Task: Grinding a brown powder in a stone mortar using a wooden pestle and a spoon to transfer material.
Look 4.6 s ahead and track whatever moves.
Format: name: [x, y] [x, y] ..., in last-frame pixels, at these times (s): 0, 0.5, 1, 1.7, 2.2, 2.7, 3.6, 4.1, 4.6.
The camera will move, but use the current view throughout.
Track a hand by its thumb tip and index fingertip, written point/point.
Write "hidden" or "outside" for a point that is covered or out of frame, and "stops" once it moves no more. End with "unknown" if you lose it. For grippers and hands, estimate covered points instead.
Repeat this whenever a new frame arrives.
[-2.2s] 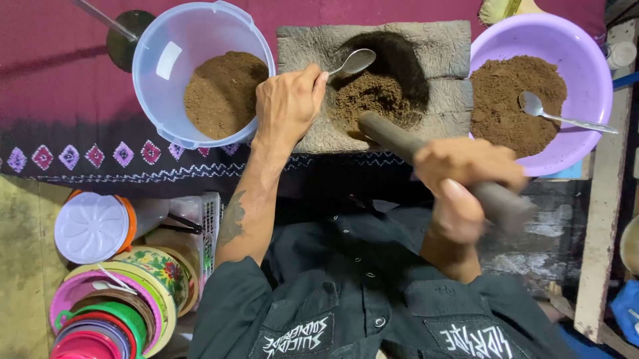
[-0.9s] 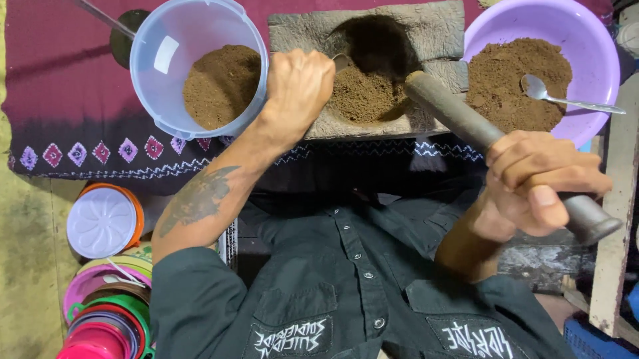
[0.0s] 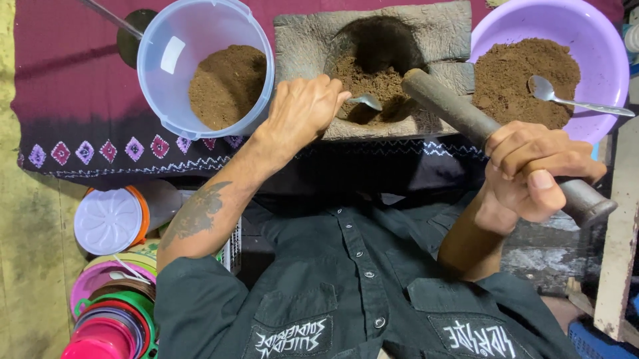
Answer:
long dark pestle: [502, 143] [498, 141] [494, 139] [500, 144] [440, 111] [418, 120] [421, 134] [398, 128] [419, 125]
metal spoon: [355, 101] [379, 102] [366, 86] [345, 62] [345, 63] [343, 68] [341, 67] [344, 65] [345, 62]
left hand: [348, 92]/[324, 98] [367, 95]/[349, 101] [340, 79]/[333, 106] [315, 65]/[319, 82] [320, 71]/[322, 83] [320, 70]/[321, 81] [328, 68]/[321, 76] stops
right hand: [531, 173]/[529, 177] [529, 172]/[526, 175] [520, 166]/[514, 174] [505, 154]/[505, 169] [453, 105]/[449, 124] [407, 116]/[418, 131] [408, 136]/[425, 155] [386, 129]/[400, 151] [404, 129]/[431, 148]

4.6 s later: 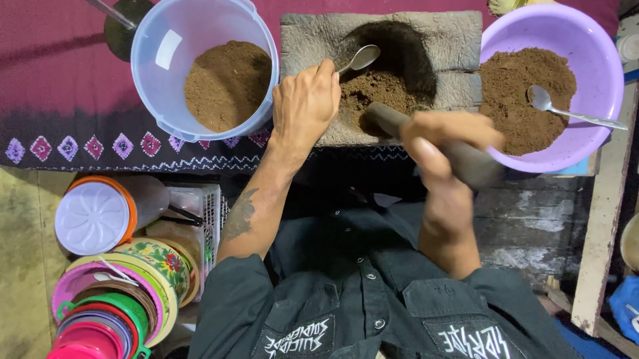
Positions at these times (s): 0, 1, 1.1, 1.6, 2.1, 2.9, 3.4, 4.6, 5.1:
long dark pestle: [431, 144] [488, 160] [509, 170] [507, 159] [501, 160] [506, 151] [443, 136] [497, 160] [427, 142]
metal spoon: [347, 68] [351, 59] [374, 71] [350, 57] [361, 100] [346, 74] stops
left hand: [334, 73]/[326, 82] [326, 64]/[328, 70] [350, 65]/[349, 69] [321, 62]/[315, 80] [332, 88]/[338, 102] [324, 76]/[321, 79] [332, 76]/[319, 87] stops
right hand: [417, 149]/[441, 167] [496, 180]/[492, 194] [520, 197]/[514, 204] [519, 181]/[511, 192] [512, 180]/[504, 191] [511, 158]/[509, 177] [436, 134]/[443, 155] [491, 163]/[496, 182] [424, 142]/[427, 162]

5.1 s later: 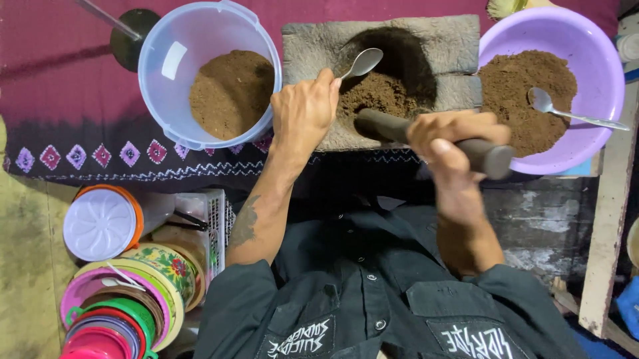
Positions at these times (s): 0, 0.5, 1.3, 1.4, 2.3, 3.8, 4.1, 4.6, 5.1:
long dark pestle: [432, 142] [432, 133] [436, 136] [435, 138] [487, 165] [501, 159] [518, 167] [448, 136] [438, 130]
left hand: [336, 80]/[323, 93] [337, 78]/[326, 90] [338, 78]/[329, 92] [337, 77]/[329, 92] [324, 71]/[317, 83] [342, 77]/[332, 92] stops
right hand: [430, 142]/[433, 162] [421, 131]/[432, 154] [416, 137]/[423, 161] [421, 140]/[427, 163] [487, 181]/[488, 194] [506, 167]/[505, 182] [523, 174]/[528, 197] [443, 134]/[443, 153] [442, 129]/[438, 130]

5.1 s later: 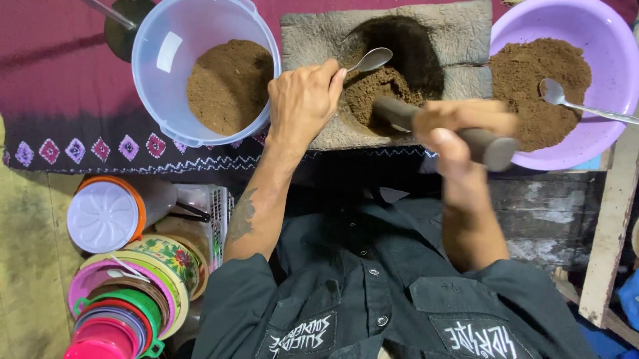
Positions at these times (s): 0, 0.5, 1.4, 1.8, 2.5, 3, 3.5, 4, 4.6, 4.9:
long dark pestle: [443, 131] [499, 165] [487, 184] [415, 148] [437, 140] [511, 163] [493, 168] [500, 175] [497, 176] [498, 167]
metal spoon: [356, 67] [353, 66] [356, 65] [355, 67] [357, 66] [355, 65] [348, 58] [383, 83] [364, 89] [354, 92]
left hand: [341, 68]/[327, 85] [340, 67]/[326, 82] [342, 66]/[326, 82] [340, 71]/[325, 86] [340, 66]/[325, 85] [341, 66]/[326, 83] [338, 65]/[323, 78] [361, 75]/[353, 78] [332, 60]/[336, 81] [340, 85]/[334, 96]
right hand: [447, 130]/[443, 130] [493, 170]/[506, 186] [485, 203]/[491, 218] [401, 157]/[410, 178] [421, 137]/[433, 160] [499, 171]/[500, 190] [486, 179]/[491, 197] [495, 183]/[496, 198] [495, 187]/[498, 201] [501, 179]/[502, 191]

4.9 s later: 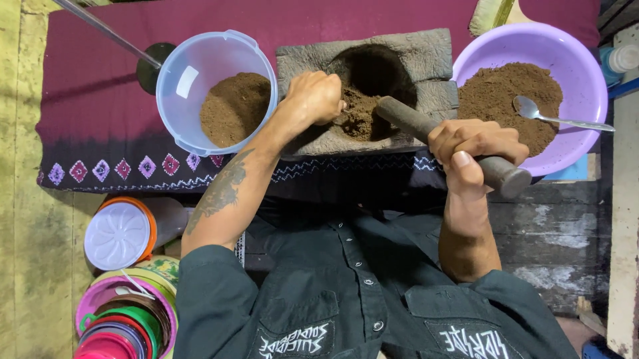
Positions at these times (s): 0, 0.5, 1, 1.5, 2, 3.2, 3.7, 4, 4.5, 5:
long dark pestle: [451, 145] [451, 142] [471, 136] [405, 135] [423, 137] [416, 142] [382, 138] [421, 147] [419, 140] [409, 130]
metal spoon: [345, 108] [331, 92] [348, 99] [337, 91] stops
left hand: [333, 103]/[327, 111] [317, 95]/[304, 105] [334, 99]/[328, 108] [328, 94]/[318, 102] [329, 91]/[316, 103] [333, 92]/[321, 102] [331, 92]/[321, 100] [331, 94]/[322, 102] [332, 88]/[321, 98] [330, 88]/[316, 101]
right hand: [452, 151]/[460, 168] [451, 155]/[452, 173] [466, 137]/[481, 165] [398, 133]/[407, 153] [421, 135]/[411, 139] [399, 141]/[421, 166] [366, 136]/[383, 156] [393, 148]/[410, 163] [402, 140]/[419, 163] [404, 127]/[413, 151]

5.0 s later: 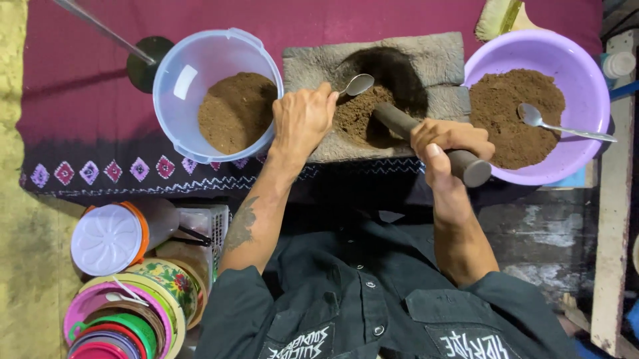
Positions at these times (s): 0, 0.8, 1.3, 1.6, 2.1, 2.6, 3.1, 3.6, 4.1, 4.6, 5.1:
long dark pestle: [429, 143] [479, 168] [482, 166] [478, 163] [472, 160] [435, 129] [478, 151] [409, 153] [411, 149] [444, 157] [402, 148]
metal spoon: [345, 91] hidden hidden [356, 103] [358, 89] [355, 80] [351, 83] stops
left hand: [336, 90]/[321, 103] [343, 79]/[330, 100] [337, 102]/[341, 114] [347, 103]/[336, 114] [352, 91]/[331, 100] [341, 84]/[325, 97] [336, 87]/[325, 97] [338, 91]/[328, 98] [336, 85]/[327, 97] [336, 84]/[327, 92] [338, 91]/[328, 98]
right hand: [425, 140]/[432, 164] [481, 184]/[483, 199] [481, 179]/[484, 195] [485, 173]/[486, 191] [475, 167]/[478, 182] [434, 126]/[439, 144] [477, 152]/[481, 164] [393, 150]/[404, 172] [412, 153]/[419, 155] [437, 162]/[446, 178] [397, 158]/[401, 175]

